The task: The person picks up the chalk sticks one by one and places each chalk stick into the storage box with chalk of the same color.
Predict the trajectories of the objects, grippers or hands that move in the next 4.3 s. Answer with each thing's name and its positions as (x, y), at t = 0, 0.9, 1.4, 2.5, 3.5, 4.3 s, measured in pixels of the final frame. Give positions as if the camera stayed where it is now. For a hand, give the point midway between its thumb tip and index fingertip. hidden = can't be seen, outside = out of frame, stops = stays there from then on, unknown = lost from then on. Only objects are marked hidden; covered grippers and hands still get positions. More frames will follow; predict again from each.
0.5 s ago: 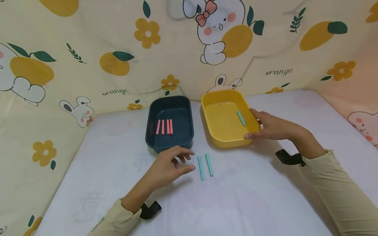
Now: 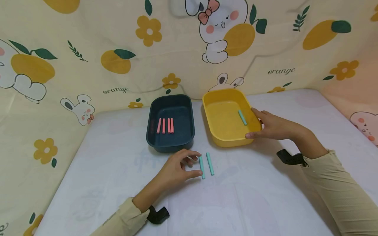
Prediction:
teal chalk stick: (202, 167) (202, 166) (202, 167) (217, 147) (227, 116) (235, 117)
left hand: (205, 164) (206, 166) (206, 167) (221, 147) (231, 117) (239, 117)

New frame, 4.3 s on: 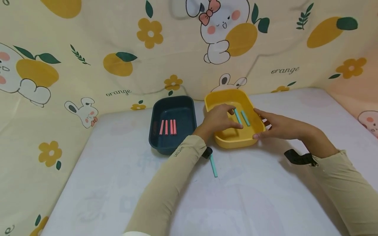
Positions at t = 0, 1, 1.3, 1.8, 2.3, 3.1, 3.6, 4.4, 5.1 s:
left hand: (243, 117) (246, 121) (245, 120) (245, 120) (244, 109) (232, 133) (218, 152) (218, 165) (218, 164)

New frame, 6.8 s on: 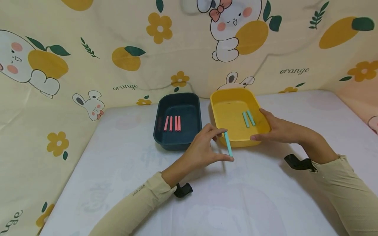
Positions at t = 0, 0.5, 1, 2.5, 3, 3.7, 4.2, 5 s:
teal chalk stick: (228, 144) (234, 131) (233, 120) (243, 115) (242, 119) stops
left hand: (234, 144) (238, 132) (238, 122) (248, 115) (246, 119) stops

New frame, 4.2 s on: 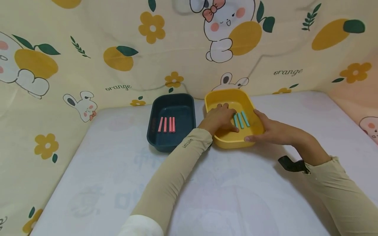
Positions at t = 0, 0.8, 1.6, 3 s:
left hand: (241, 122) (241, 121) (247, 130) (186, 132)

